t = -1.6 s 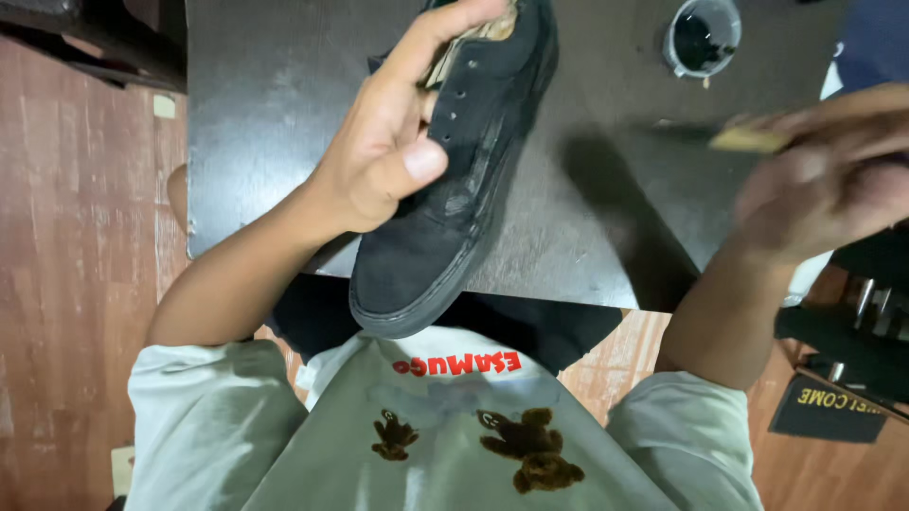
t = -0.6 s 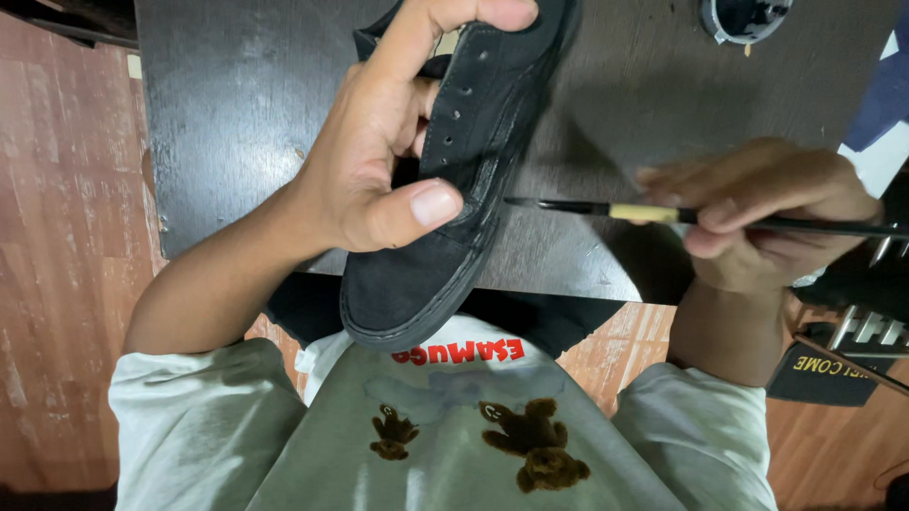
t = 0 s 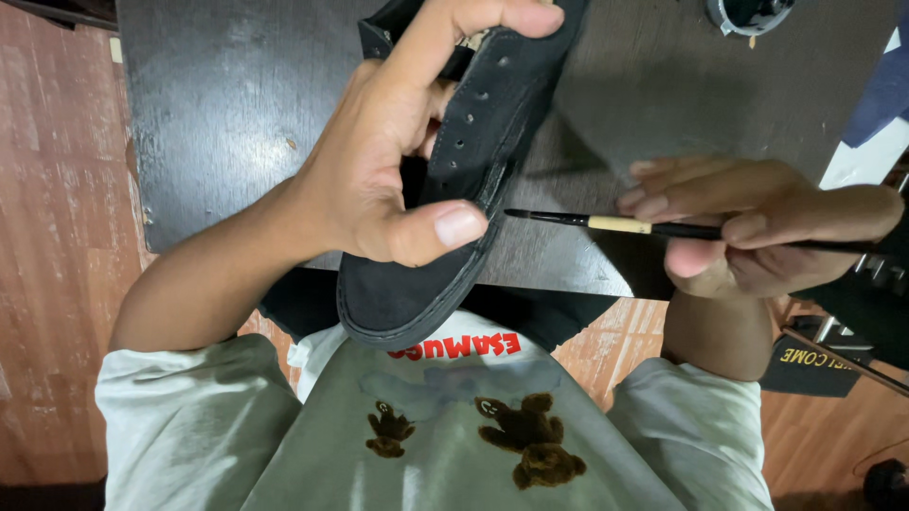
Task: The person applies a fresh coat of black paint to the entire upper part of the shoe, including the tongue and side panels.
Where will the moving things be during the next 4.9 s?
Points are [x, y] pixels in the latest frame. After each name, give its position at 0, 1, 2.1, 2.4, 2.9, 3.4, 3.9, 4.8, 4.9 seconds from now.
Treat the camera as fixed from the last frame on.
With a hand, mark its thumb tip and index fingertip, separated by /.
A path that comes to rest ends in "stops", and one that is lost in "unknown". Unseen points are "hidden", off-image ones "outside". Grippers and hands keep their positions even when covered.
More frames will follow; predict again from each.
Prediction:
black canvas sneaker: [466, 163] [474, 162] [486, 165] [503, 161] [500, 168] [482, 173] [487, 174] [457, 120] [457, 136]
thin black paintbrush with a tan band: [682, 231] [651, 254] [671, 221] [679, 210] [663, 217] [642, 241] [647, 248] outside outside
left hand: [488, 206]/[535, 17] [488, 208]/[536, 19] [487, 210]/[535, 29] [479, 207]/[537, 32] [482, 211]/[535, 33] [480, 213]/[538, 31] [485, 214]/[536, 41] [374, 110]/outside [393, 134]/outside
right hand: [683, 262]/[750, 224] [625, 296]/[686, 254] [644, 250]/[703, 234] [637, 226]/[685, 218] [673, 234]/[633, 231] [638, 264]/[637, 247] [639, 265]/[618, 256] outside outside

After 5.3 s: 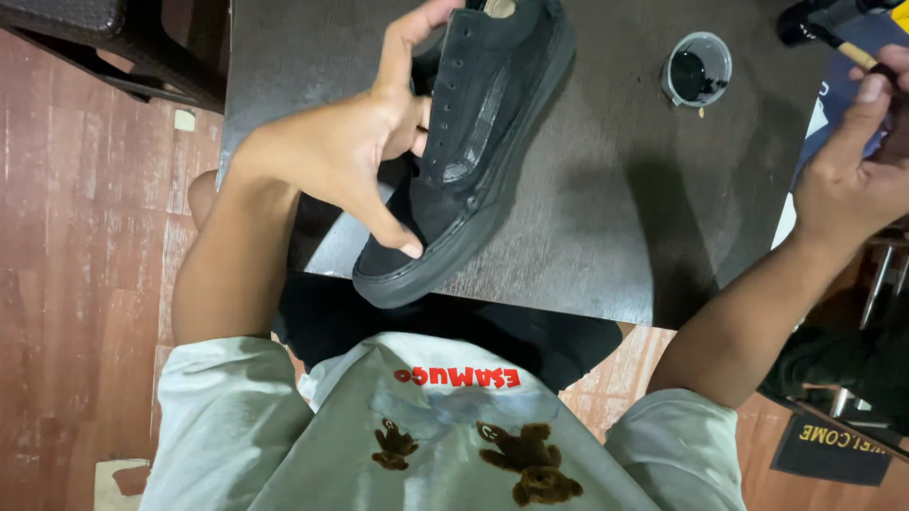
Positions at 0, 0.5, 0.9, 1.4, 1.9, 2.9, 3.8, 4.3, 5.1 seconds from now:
black canvas sneaker: [472, 139] [453, 138] [457, 133] [475, 144] [478, 136] [481, 152] [479, 158] stops
thin black paintbrush with a tan band: [892, 75] [882, 74] [883, 73] [893, 80] [857, 77] [707, 268] [614, 297] stops
left hand: [432, 247]/[455, 11] [440, 228]/[447, 6] [448, 233]/[454, 30] [464, 247]/[470, 65] [455, 244]/[459, 75] [471, 252]/[491, 72] [476, 254]/[493, 79] [474, 253]/[490, 78] [477, 258]/[497, 91]
right hand: [881, 86]/[887, 64] [860, 74]/[868, 71] [851, 77]/[868, 67] [867, 75]/[876, 77] [807, 62]/[826, 70] [689, 280]/[755, 299] [570, 284]/[603, 291] [566, 283]/[589, 291] [569, 282]/[592, 290]

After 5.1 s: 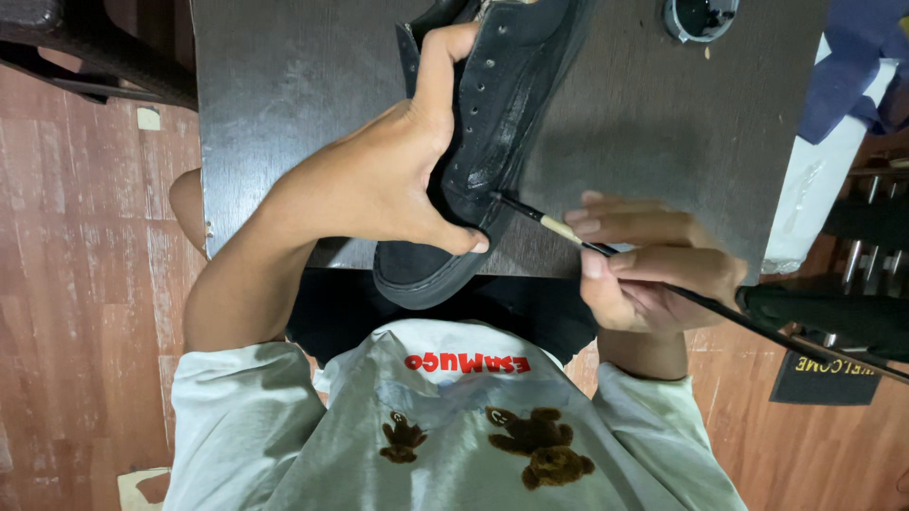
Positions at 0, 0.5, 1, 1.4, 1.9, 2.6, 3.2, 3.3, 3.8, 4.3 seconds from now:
thin black paintbrush with a tan band: [636, 267] [605, 278] [638, 179] [645, 191] [623, 215] [626, 216] [668, 201] [663, 222] [669, 198] [664, 183]
right hand: [591, 256]/[616, 262] [559, 268]/[573, 275] [534, 171]/[568, 169] [537, 172]/[575, 173] [516, 187]/[543, 192] [529, 190]/[541, 209] [581, 181]/[596, 197] [582, 205]/[588, 218] [604, 186]/[625, 192] [592, 169]/[621, 175]

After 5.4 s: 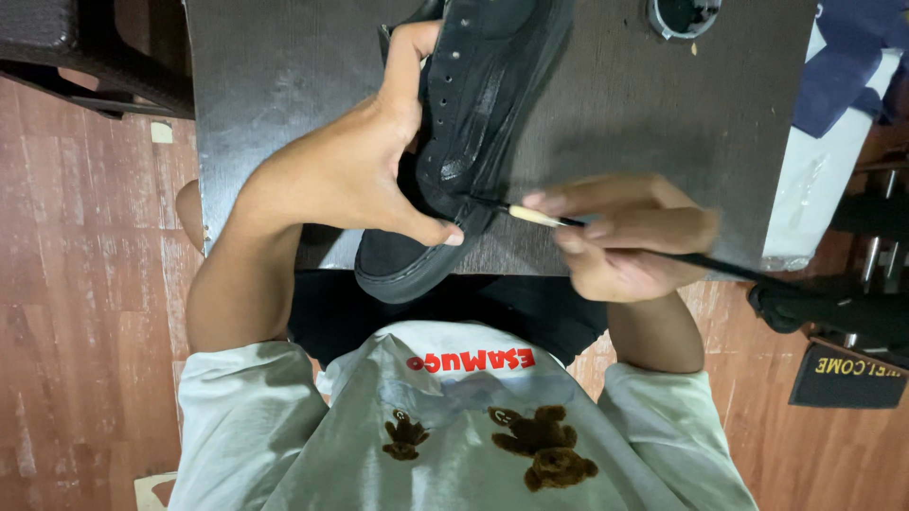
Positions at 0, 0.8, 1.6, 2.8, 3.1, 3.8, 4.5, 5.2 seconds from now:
thin black paintbrush with a tan band: [625, 238] [599, 240] [608, 250] [639, 186] [621, 213] [660, 209] [649, 201] [643, 199]
left hand: [462, 231]/[467, 49] [470, 235]/[468, 52] [468, 235]/[467, 53] [460, 232]/[464, 52] [457, 239]/[467, 58] [456, 240]/[481, 51] [444, 240]/[483, 52] [445, 241]/[481, 60]
right hand: [580, 245]/[583, 226] [539, 218]/[567, 226] [548, 222]/[572, 236] [582, 174]/[628, 177] [566, 207]/[576, 216] [605, 198]/[630, 203] [602, 184]/[621, 195] [596, 182]/[632, 191]

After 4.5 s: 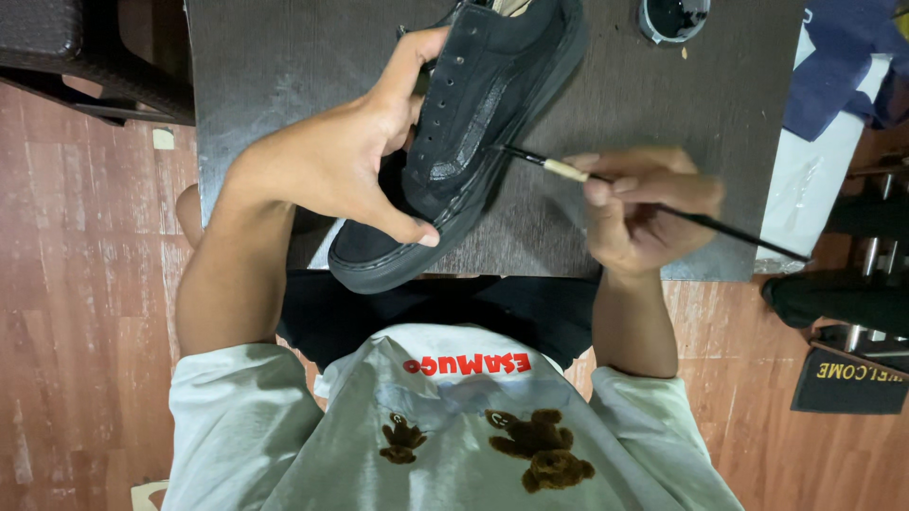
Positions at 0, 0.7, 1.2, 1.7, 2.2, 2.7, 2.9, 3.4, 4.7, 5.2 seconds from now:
black canvas sneaker: [462, 139] [458, 137] [452, 147] [460, 147] [443, 157] [452, 172] [441, 168] [444, 164] [438, 172] [453, 173]
thin black paintbrush with a tan band: [639, 197] [633, 195] [667, 153] [608, 232] [629, 218] [778, 202] [874, 67] [851, 39] [812, 30] [650, 237]
left hand: [438, 238]/[475, 53] [439, 239]/[473, 60] [424, 246]/[480, 52] [421, 249]/[477, 65] [367, 260]/[470, 96] [420, 54]/[475, 106] [431, 7]/[487, 106] outside/[487, 137] [338, 9]/[483, 132] [353, 30]/[477, 179]
right hand: [593, 181]/[613, 193] [586, 178]/[622, 187] [634, 136]/[641, 136] [576, 221]/[564, 229] [605, 198]/[631, 211] [762, 189]/[776, 190] [853, 24]/[858, 42] [824, 14]/[830, 19] [791, 14]/[791, 6] [633, 242]/[661, 244]

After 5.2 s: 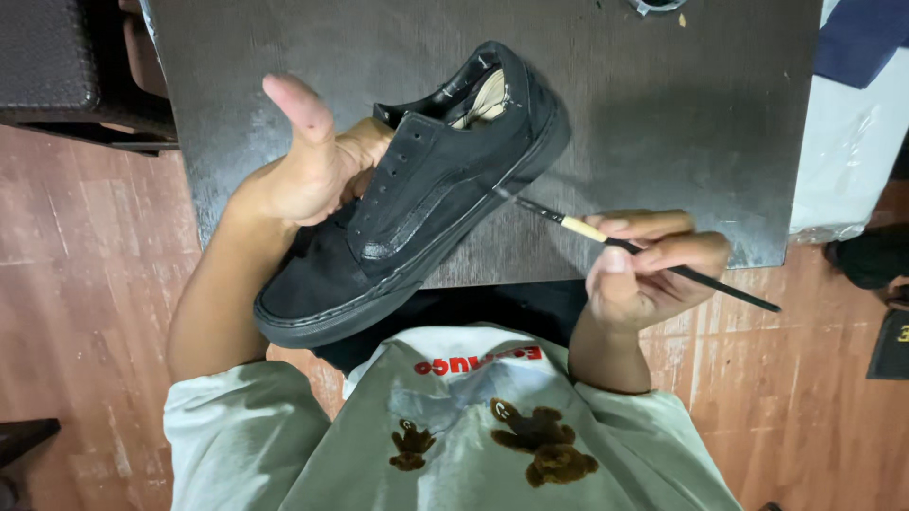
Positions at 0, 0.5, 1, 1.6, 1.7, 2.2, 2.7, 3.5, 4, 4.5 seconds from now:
thin black paintbrush with a tan band: [632, 248] [622, 250] [605, 243] [625, 225] [616, 241] [593, 259] [587, 260] [582, 271] [605, 257] [577, 272]
left hand: [271, 92]/[448, 200] [267, 102]/[448, 197] [260, 102]/[437, 203] [250, 102]/[435, 188] [252, 102]/[429, 195] [255, 94]/[422, 204] [264, 98]/[431, 202] [261, 98]/[424, 208] [264, 113]/[429, 204] [261, 102]/[421, 202]
right hand: [612, 256]/[647, 254] [596, 247]/[627, 253] [577, 235]/[606, 247] [604, 223]/[623, 234] [588, 233]/[611, 247] [565, 242]/[580, 268] [555, 247]/[559, 268] [557, 259]/[564, 281] [577, 240]/[585, 262] [550, 263]/[545, 281]

